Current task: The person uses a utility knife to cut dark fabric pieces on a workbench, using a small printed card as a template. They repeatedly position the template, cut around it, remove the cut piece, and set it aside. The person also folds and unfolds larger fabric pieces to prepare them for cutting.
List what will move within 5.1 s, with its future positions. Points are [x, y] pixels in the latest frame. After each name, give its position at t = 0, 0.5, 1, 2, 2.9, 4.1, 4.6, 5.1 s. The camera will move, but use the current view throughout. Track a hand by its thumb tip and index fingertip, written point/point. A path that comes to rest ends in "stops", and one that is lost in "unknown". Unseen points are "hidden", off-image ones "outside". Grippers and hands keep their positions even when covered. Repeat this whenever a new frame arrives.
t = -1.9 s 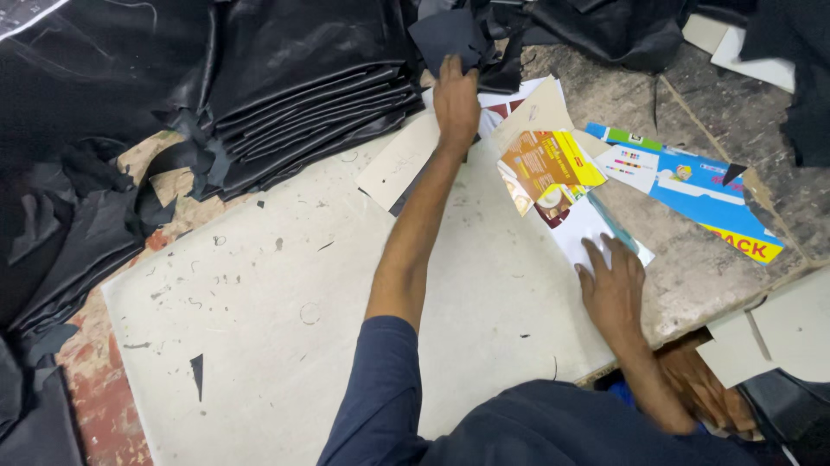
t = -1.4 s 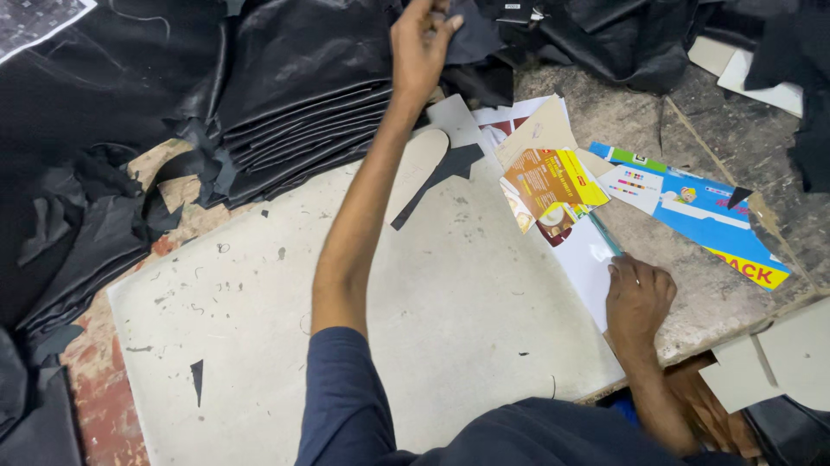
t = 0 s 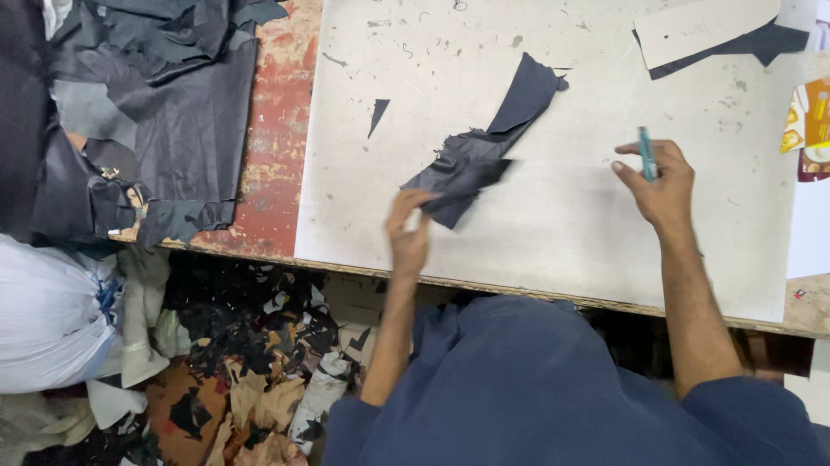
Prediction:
long ragged dark fabric strip: [480, 153] [463, 158] [527, 135] [530, 191] [538, 190] stops
teal utility knife: [646, 153] [561, 71] [725, 154] [712, 226] [825, 223] hidden hidden hidden
left hand: [427, 216]/[433, 201] [259, 235]/[249, 229] [343, 147]/[339, 141] [660, 306]/[652, 227] [508, 193]/[477, 161] [511, 200]/[478, 171] [467, 203]/[457, 181] [472, 199]/[473, 180]
right hand: [615, 162]/[624, 148] [554, 95]/[557, 84] [694, 181]/[715, 187] [698, 239]/[715, 221] [813, 228]/[817, 221] unknown

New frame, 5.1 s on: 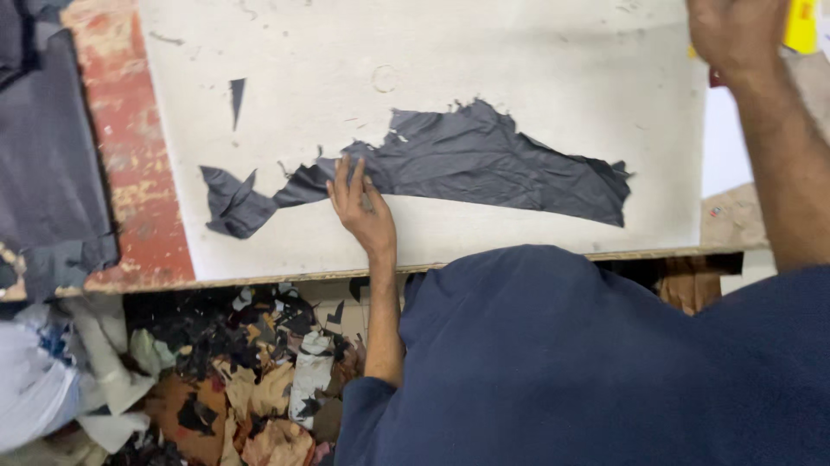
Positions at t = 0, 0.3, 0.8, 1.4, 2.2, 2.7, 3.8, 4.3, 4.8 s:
teal utility knife: hidden [679, 148] [559, 226] [566, 233] [569, 233] [584, 230] [569, 185] [577, 184] hidden
red and yellow rounded card template: hidden [602, 96] [554, 185] [555, 190] [557, 187] [557, 183] [549, 165] [557, 167] [557, 167]
left hand: [370, 181]/[365, 160] [477, 170]/[477, 147] [498, 202]/[498, 174] [535, 149]/[556, 131] [489, 214]/[510, 178] [488, 200]/[504, 179] [521, 164]/[528, 141] [555, 168]/[530, 149] [546, 171]/[523, 146]

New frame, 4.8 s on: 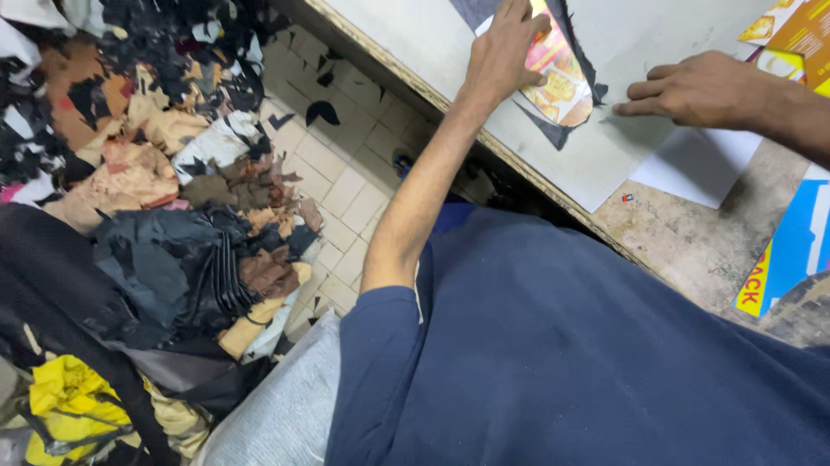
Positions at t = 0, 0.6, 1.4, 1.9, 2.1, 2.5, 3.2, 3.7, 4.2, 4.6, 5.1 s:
teal utility knife: hidden hidden outside [581, 63] [598, 108] [595, 156] [485, 22] outside [648, 154] [583, 126] outside
left hand: [541, 81]/[543, 31] [563, 97]/[544, 26] [574, 104]/[540, 15] [574, 109]/[539, 18] [573, 111]/[537, 20] [573, 109]/[537, 17] [577, 104]/[540, 26] [578, 106]/[542, 23] [547, 92]/outside [537, 78]/outside [536, 77]/outside
right hand: [661, 113]/[611, 109] [673, 115]/[667, 102] [554, 1]/outside [576, 66]/[574, 50] [597, 117]/[597, 99] [593, 152]/[597, 130] [513, 18]/[491, 6] outside [672, 131]/[659, 132] [603, 136]/[582, 119] [686, 61]/[659, 54]

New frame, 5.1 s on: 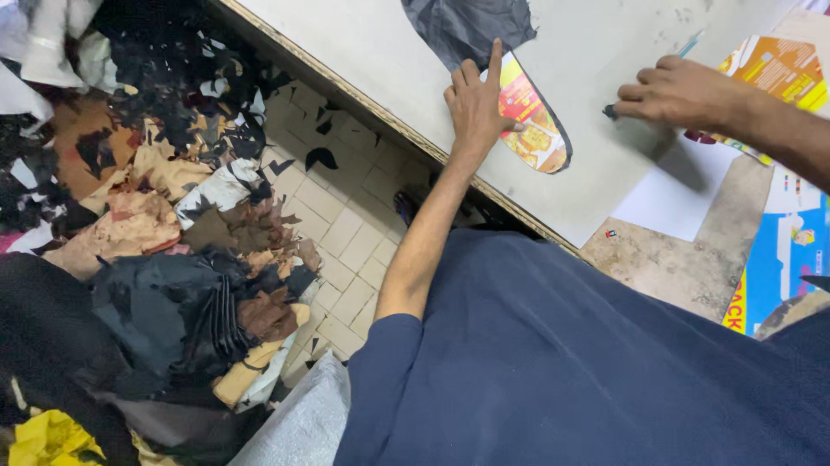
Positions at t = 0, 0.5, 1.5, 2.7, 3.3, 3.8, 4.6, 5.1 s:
long ragged dark fabric strip: [469, 26] outside outside outside outside stops
teal utility knife: [681, 52] [604, 88] [664, 67] [468, 63] [474, 63] [484, 118] stops
red and yellow rounded card template: [527, 114] [571, 83] [633, 41] outside outside [424, 3] [424, 4] [439, 15]
left hand: [521, 128]/[497, 42] [497, 61]/[499, 46] outside outside [406, 36]/[414, 6] [410, 45]/[415, 10] [414, 45]/[418, 15] [465, 55]/[430, 13]
right hand: [650, 113]/[626, 108] [579, 104]/[595, 80] [627, 84]/[688, 62] [455, 79]/[468, 37] [464, 69]/[473, 34] [478, 115]/[483, 89] [488, 119]/[486, 84] [485, 120]/[485, 81]

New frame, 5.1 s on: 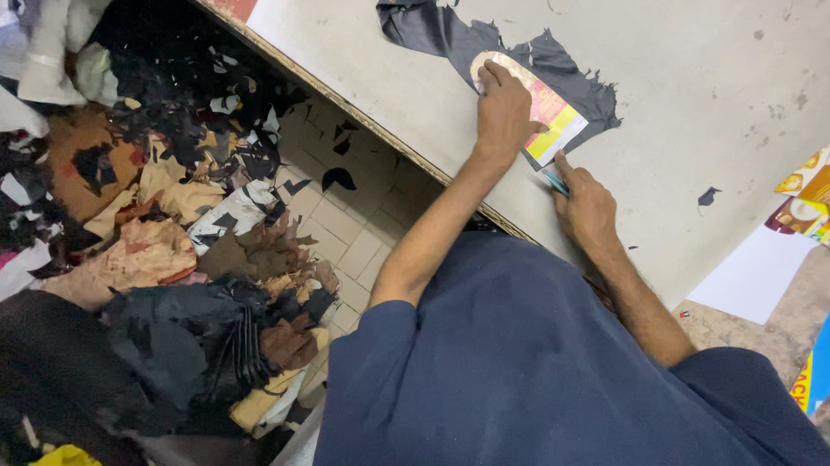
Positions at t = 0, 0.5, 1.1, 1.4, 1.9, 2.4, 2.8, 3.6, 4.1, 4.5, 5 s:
long ragged dark fabric strip: [477, 41] [477, 41] [477, 41] [477, 41] [477, 41] [477, 41] [477, 41] [477, 41] [477, 41] [477, 41] [528, 54]
teal utility knife: [556, 183] [579, 155] [487, 86] [536, 137] [578, 137] [613, 87] [630, 141] [487, 40] [517, 46] [557, 81] [546, 115]
pointed dark fabric scrap: hidden hidden hidden hidden hidden [592, 123] [622, 114] [744, 222] stops
left hand: [534, 121]/[499, 78] [504, 43]/[506, 43] unknown
right hand: [556, 191]/[559, 152] [588, 170]/[576, 144] [500, 103]/[490, 85] [544, 152]/[530, 132] [607, 146]/[582, 137] [631, 101]/[609, 96] [648, 155]/[645, 149] [497, 41]/[488, 39] [534, 53]/[526, 43] [572, 100]/[564, 85] [631, 98]/[629, 96]

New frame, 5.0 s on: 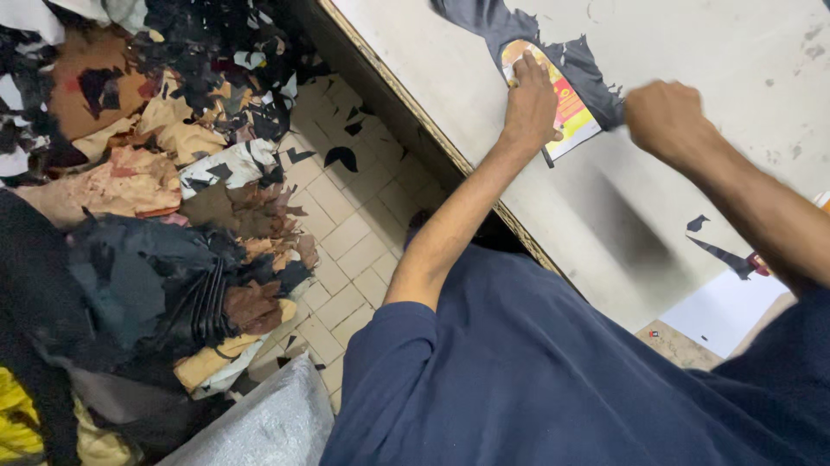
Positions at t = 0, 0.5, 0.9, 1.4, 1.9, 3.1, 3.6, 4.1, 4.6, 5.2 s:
long ragged dark fabric strip: [558, 54] outside outside stops
teal utility knife: [559, 118] [539, 145] [511, 67] [502, 83] [542, 169] [750, 275] [759, 310] stops
red and yellow rounded card template: [560, 101] [560, 101] [560, 101] [560, 101] [548, 101] [692, 278] stops
rounded dark fabric piece: hidden hidden hidden hidden hidden outside outside outside [802, 58] [664, 187]
rounded dark fabric piece: hidden hidden hidden hidden hidden [761, 100] outside outside [759, 107] [631, 153]
left hand: [553, 136]/[539, 61] [553, 41]/[553, 43] [525, 55]/[541, 61] [525, 63]/[545, 67] [541, 55]/[545, 58] [764, 96]/[771, 83] outside outside [720, 80]/[714, 44] [586, 166]/[580, 177]
right hand: [643, 120]/[641, 119] [545, 140]/[550, 124] [509, 77]/[522, 60] [500, 98]/[509, 84] [556, 162]/[553, 143] [753, 273]/[783, 256] outside outside outside [563, 218]/[594, 191]

